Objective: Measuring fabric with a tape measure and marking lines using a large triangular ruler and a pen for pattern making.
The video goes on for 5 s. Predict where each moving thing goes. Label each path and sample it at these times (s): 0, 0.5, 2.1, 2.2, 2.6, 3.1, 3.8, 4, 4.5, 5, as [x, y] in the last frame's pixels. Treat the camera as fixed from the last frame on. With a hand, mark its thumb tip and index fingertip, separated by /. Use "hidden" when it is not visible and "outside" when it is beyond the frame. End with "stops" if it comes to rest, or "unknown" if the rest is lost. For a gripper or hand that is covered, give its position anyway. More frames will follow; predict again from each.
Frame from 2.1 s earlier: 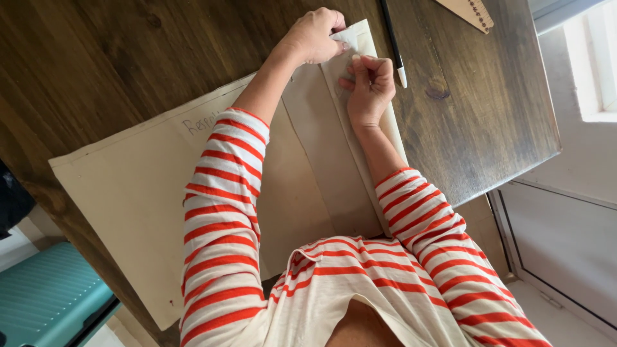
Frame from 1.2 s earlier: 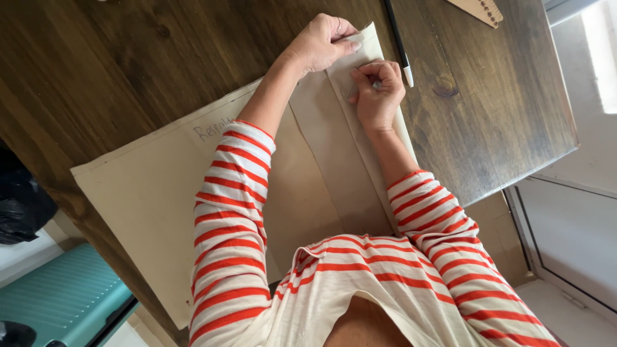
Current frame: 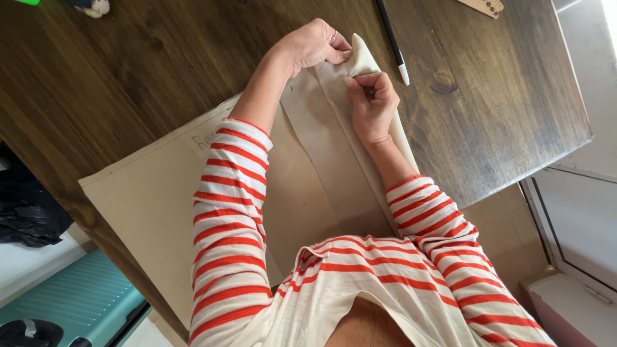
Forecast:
large wooden triangular ruler: [485, 7] [485, 7] outside outside [230, 135] [231, 129] stops
cream fabric with folded edge: [364, 154] [366, 150] [364, 117] stops
left hand: [351, 59]/[353, 61] [350, 41]/[352, 45] [339, 131]/[326, 125] [326, 168]/[340, 181] [298, 155]/[242, 104] [296, 151]/[242, 76] [300, 134]/[251, 74] [297, 132]/[249, 77] [289, 132]/[246, 79] [290, 127]/[246, 73]
right hand: [349, 78]/[359, 87] [347, 63]/[360, 79] outside [458, 5]/outside [352, 88]/[315, 36] [347, 76]/[310, 35] [351, 56]/[354, 15] [351, 59]/[355, 16] stops

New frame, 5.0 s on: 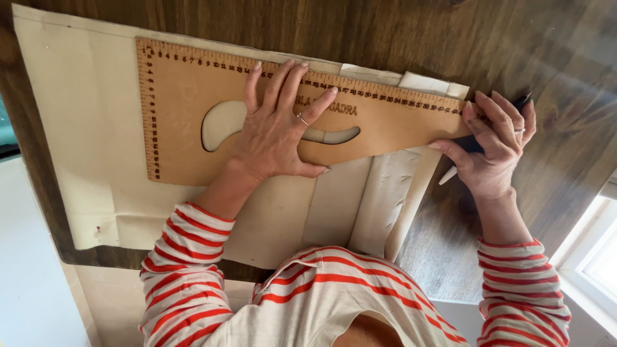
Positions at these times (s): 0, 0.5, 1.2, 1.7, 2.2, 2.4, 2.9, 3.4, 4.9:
large wooden triangular ruler: [278, 118] [282, 109] [277, 113] [275, 109] [285, 109] [285, 110] [288, 111] [291, 118] [197, 255]
black pen with white cap: [469, 154] [469, 154] [416, 50] [412, 84] [493, 68] [503, 77] [541, 77] [589, 128] hidden
cream fabric with folded edge: [390, 173] [390, 173] [390, 173] [390, 173] [390, 173] [390, 173] [390, 173] [390, 173] [368, 234]
left hand: [336, 171]/[335, 89] [330, 169]/[336, 83] [324, 171]/[340, 91] [325, 169]/[341, 87] [330, 171]/[348, 86] [332, 169]/[349, 88] [332, 169]/[351, 89] [330, 173]/[347, 96] unknown
right hand: [432, 140]/[463, 110] [456, 152]/[516, 131] [384, 58]/[378, 65] [388, 75]/[383, 86] [454, 65]/[445, 76] [467, 74]/[452, 86] [498, 72]/[486, 83] [550, 109]/[540, 114] [368, 287]/[359, 279]

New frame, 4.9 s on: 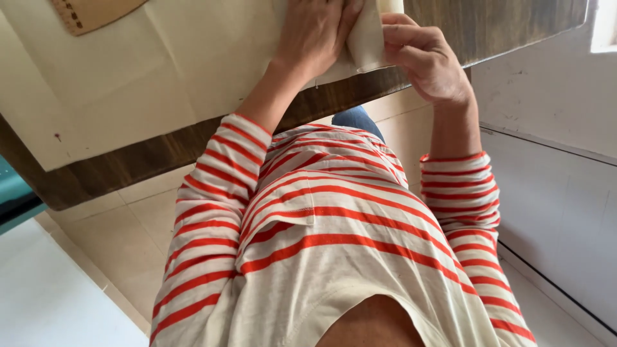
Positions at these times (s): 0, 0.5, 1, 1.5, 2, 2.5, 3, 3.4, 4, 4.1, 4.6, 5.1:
cream fabric with folded edge: [364, 34] [373, 24] [369, 29] [370, 37] [374, 34] [377, 13] [383, 7] [387, 8] [389, 2] [389, 1] [389, 15] [392, 16]
right hand: [388, 55]/[371, 48] [394, 33]/[396, 36] [397, 47]/[397, 36] [411, 27]/[413, 27] [397, 51]/[403, 56] [380, 29]/[388, 27] [395, 32]/[399, 34] [398, 32]/[403, 35] [403, 28]/[408, 29] [406, 26]/[412, 27] [423, 48]/[429, 47] [407, 32]/[412, 32]

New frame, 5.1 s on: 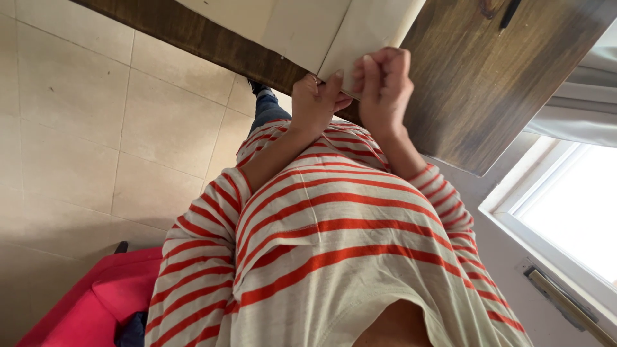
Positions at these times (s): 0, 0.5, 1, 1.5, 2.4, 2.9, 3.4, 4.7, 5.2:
large wooden triangular ruler: hidden hidden hidden hidden hidden hidden hidden [340, 14] outside
cream fabric with folded edge: [368, 34] [370, 33] [371, 35] [371, 30] [371, 26] outside stops
left hand: [340, 73]/[335, 88] [340, 74]/[343, 84] [341, 76]/[343, 89] [352, 86]/[350, 82] [341, 90]/[344, 94] [378, 48]/outside [380, 65]/[402, 18] outside outside
right hand: [373, 63]/[376, 67] [370, 64]/[374, 69] [365, 70]/[366, 73] [365, 58]/[370, 62] [361, 59]/[366, 59] [391, 19]/outside unknown

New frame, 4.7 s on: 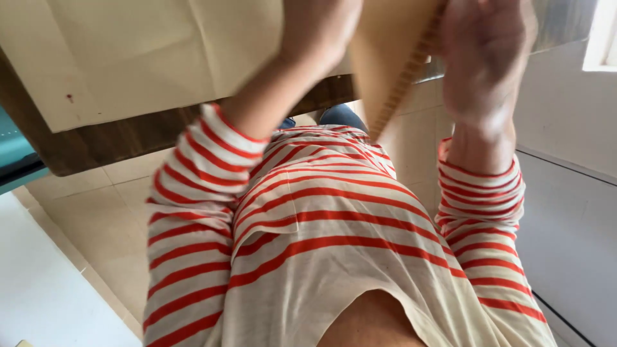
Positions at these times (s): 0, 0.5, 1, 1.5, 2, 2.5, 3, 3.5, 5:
large wooden triangular ruler: [395, 53] [313, 38] [314, 45] [315, 35] [311, 25] [313, 22] [317, 20] [319, 27] [315, 21]
left hand: [359, 19]/outside [173, 68]/[182, 42] [207, 89]/[209, 116] [211, 73]/[199, 99] [228, 31]/outside [228, 33]/[170, 4] [226, 29]/outside [229, 34]/outside [226, 20]/outside
right hand: [459, 1]/outside [432, 41]/[439, 45] [413, 21]/[432, 23] [415, 4]/[439, 17] [416, 3]/[438, 13] [397, 48]/outside [404, 73]/outside [404, 82]/[434, 3] unknown

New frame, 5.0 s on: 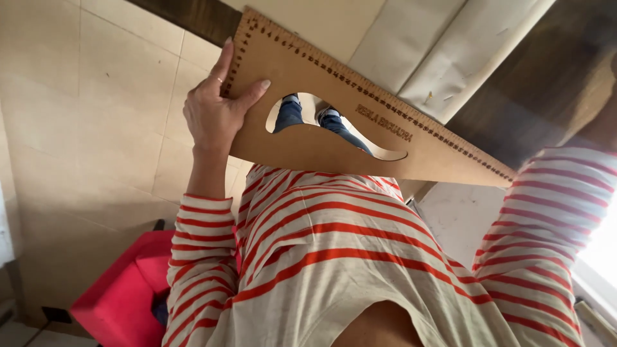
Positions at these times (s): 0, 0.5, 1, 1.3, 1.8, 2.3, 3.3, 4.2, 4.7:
large wooden triangular ruler: [342, 111] [327, 111] [320, 113] [331, 117] [332, 112] [333, 112] [335, 113] [328, 118] [334, 114]
black pen with white cap: hidden [341, 53] [347, 85] [431, 128] [482, 151] [488, 183] [461, 144] [489, 157] [491, 164]
left hand: [266, 84]/[228, 45] [254, 88]/[219, 48] [254, 87]/[218, 49] [260, 88]/[221, 49] [262, 88]/[222, 54] [261, 90]/[222, 54] [260, 91]/[223, 55] [258, 94]/[223, 59] [262, 89]/[225, 55]

